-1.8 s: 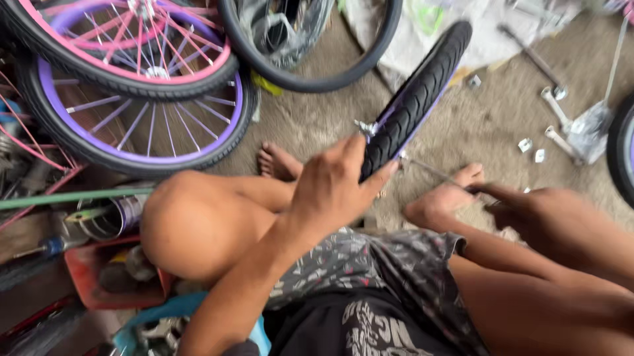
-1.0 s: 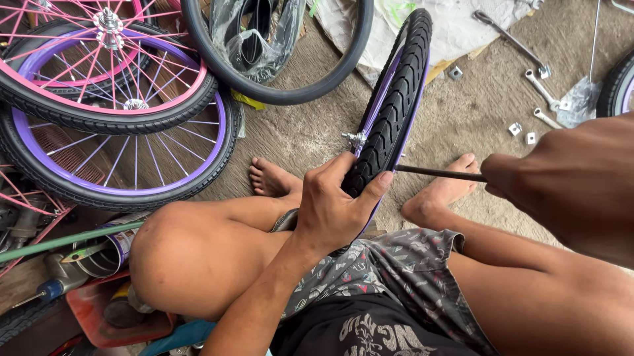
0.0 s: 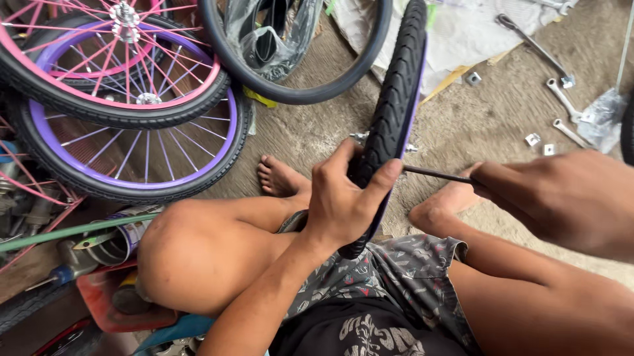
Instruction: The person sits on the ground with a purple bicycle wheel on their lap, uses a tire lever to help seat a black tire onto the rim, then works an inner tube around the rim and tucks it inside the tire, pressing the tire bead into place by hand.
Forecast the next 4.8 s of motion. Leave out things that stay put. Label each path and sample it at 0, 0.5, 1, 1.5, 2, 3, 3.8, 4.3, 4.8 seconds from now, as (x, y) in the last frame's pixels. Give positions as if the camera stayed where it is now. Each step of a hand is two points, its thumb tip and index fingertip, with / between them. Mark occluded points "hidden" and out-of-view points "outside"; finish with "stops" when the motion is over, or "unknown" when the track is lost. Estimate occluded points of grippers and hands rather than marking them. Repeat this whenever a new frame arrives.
purple-rimmed bicycle wheel with black tire: (388, 124) (409, 119) (390, 122) (414, 114) (418, 127) (345, 148) (355, 143) (361, 139) (356, 130)
metal tire lever with loop handle: (464, 180) (436, 143) (415, 140) hidden hidden (372, 156) (378, 155) (385, 140) (383, 131)
metal tire lever with loop handle: (534, 45) (534, 45) (534, 45) (534, 45) (520, 63) (484, 164) (466, 146) (416, 155) (455, 174)
left hand: (397, 164)/(371, 167) (427, 124)/(401, 124) (372, 111)/(387, 120) (402, 104)/(423, 133) (415, 127)/(419, 159) (336, 65)/(359, 106) (358, 57)/(377, 98) (360, 51)/(386, 86) (346, 44)/(379, 73)
right hand: (485, 199)/(475, 179) (443, 158)/(441, 144) (421, 152)/(420, 134) (419, 152)/(415, 128) (515, 75)/(524, 66) (416, 170)/(427, 160) (406, 171)/(422, 164) (408, 159)/(421, 147) (420, 174)/(415, 157)

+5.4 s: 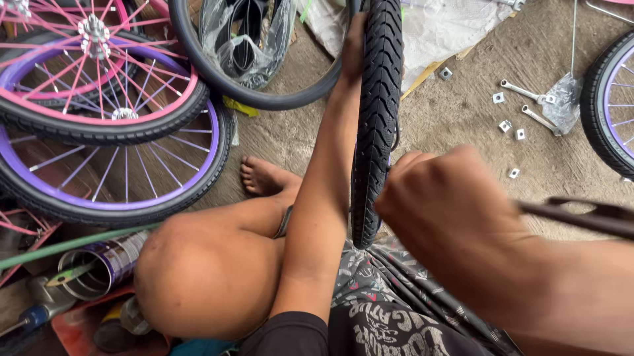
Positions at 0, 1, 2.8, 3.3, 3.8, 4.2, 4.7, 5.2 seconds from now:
purple-rimmed bicycle wheel with black tire: (377, 114) (333, 116) hidden (305, 104) (296, 114) (288, 114) (285, 121) (284, 123)
metal tire lever with loop handle: (397, 133) (357, 96) hidden (322, 67) (310, 80) (302, 83) (279, 82) (277, 84)
metal tire lever with loop handle: (525, 208) (478, 148) (486, 220) (435, 207) (423, 172) (433, 185) (463, 173) (462, 138)
left hand: (371, 1)/(397, 30) outside/(338, 36) unknown
right hand: (431, 191)/(451, 199) (412, 173)/(411, 154) (429, 216)/(403, 182) (391, 202)/(395, 190) (400, 180)/(397, 171) (403, 197)/(395, 184) (429, 184)/(424, 170) (412, 169)/(412, 154)

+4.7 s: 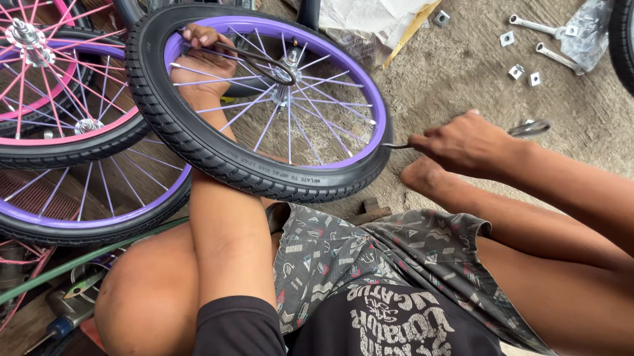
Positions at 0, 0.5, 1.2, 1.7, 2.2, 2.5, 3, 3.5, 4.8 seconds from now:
purple-rimmed bicycle wheel with black tire: (263, 102) (263, 104) (276, 106) (309, 143) (363, 169) (335, 154) (340, 155) (346, 158) (298, 147)
metal tire lever with loop handle: (248, 58) (246, 61) (281, 94) (327, 165) (342, 176) (351, 182) (353, 187) (357, 190) (297, 171)
metal tire lever with loop handle: (466, 138) (461, 99) (467, 89) (434, 42) (449, 33) (420, 100) (452, 39) (408, 30) (376, 85)
left hand: (183, 27)/(185, 28) (181, 34)/(185, 35) (207, 30)/(230, 61) (242, 118)/(290, 156) (341, 154)/(372, 172) (294, 126)/(323, 164) (298, 133)/(317, 171) (319, 145)/(342, 174) (207, 123)/(240, 160)
right hand: (428, 153)/(422, 137) (408, 139)/(406, 122) (441, 95)/(442, 91) (402, 54)/(394, 43) (451, 45)/(454, 44) (382, 87)/(379, 80) (415, 49)/(414, 59) (394, 39)/(401, 55) (354, 95)/(358, 110)

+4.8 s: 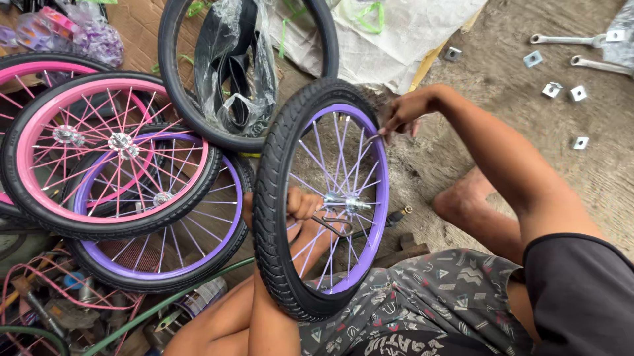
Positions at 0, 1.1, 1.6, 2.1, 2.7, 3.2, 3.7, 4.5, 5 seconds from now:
purple-rimmed bicycle wheel with black tire: (322, 200) (316, 199) (306, 198) (305, 203) (304, 198) (303, 198) (315, 199) (300, 192) (315, 188)
metal tire lever with loop handle: (323, 222) (318, 219) (300, 218) (302, 221) (300, 211) (298, 211) (325, 219) (296, 197) (311, 200)
metal tire lever with loop handle: (401, 121) (395, 107) (390, 98) (391, 163) (413, 185) (395, 208) (393, 206) (448, 151) (448, 151)
left hand: (245, 193)/(275, 216) (244, 189)/(272, 211) (248, 196)/(251, 208) (254, 193)/(258, 211) (246, 181)/(252, 198) (248, 182)/(253, 199) (254, 184)/(280, 201) (241, 170)/(251, 183) (252, 174)/(265, 182)
right hand: (380, 133)/(388, 146) (381, 124)/(395, 136) (372, 129)/(386, 142) (366, 148)/(369, 158) (410, 166)/(413, 178) (399, 191)/(405, 203) (402, 194)/(406, 194) (412, 172)/(419, 159) (376, 167)/(399, 151)

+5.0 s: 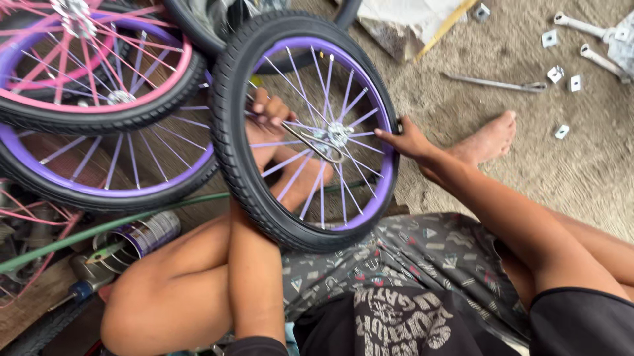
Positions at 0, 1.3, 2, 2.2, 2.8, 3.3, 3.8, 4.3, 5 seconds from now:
purple-rimmed bicycle wheel with black tire: (305, 132) (376, 112) (376, 110) (376, 104) (383, 104) (371, 94) (360, 100) (354, 108) (381, 92)
left hand: (243, 94)/(257, 108) (318, 49)/(305, 38) (321, 24)/outside (323, 11)/outside (347, 31)/(350, 24) (339, 35)/(320, 14) (324, 21)/(298, 10) (318, 38)/(303, 29) (382, 44)/(361, 9)
right hand: (369, 125)/(392, 116) (429, 170)/(462, 106) (436, 161)/(474, 102) (437, 150)/(474, 91) (454, 150)/(503, 89) (448, 140)/(473, 67) (440, 146)/(468, 83) (431, 156)/(455, 98) (477, 132)/(508, 68)

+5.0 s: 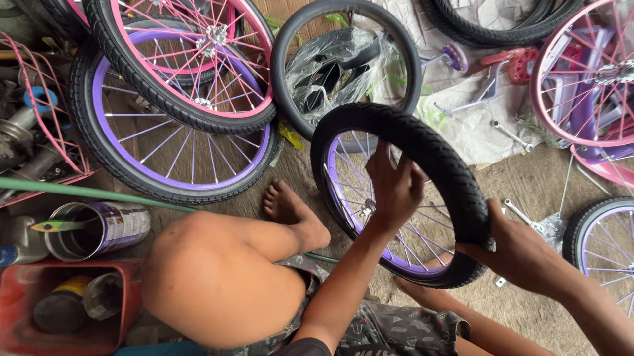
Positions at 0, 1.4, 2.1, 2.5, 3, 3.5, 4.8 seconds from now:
purple-rimmed bicycle wheel with black tire: (400, 195) (421, 234) (420, 239) (434, 236) (394, 221) (432, 239) (419, 236)
left hand: (414, 166)/(412, 140) (440, 235)/(446, 220) (418, 234)/(427, 206) (435, 246)/(432, 231) (378, 231)/(375, 216) (430, 270)/(423, 247) (413, 286)/(406, 254)
right hand: (458, 249)/(483, 216) (432, 310)/(470, 285) (406, 283)/(433, 262) (408, 286)/(440, 260) (378, 255)/(399, 228) (433, 308)/(440, 255) (431, 254)/(435, 223)

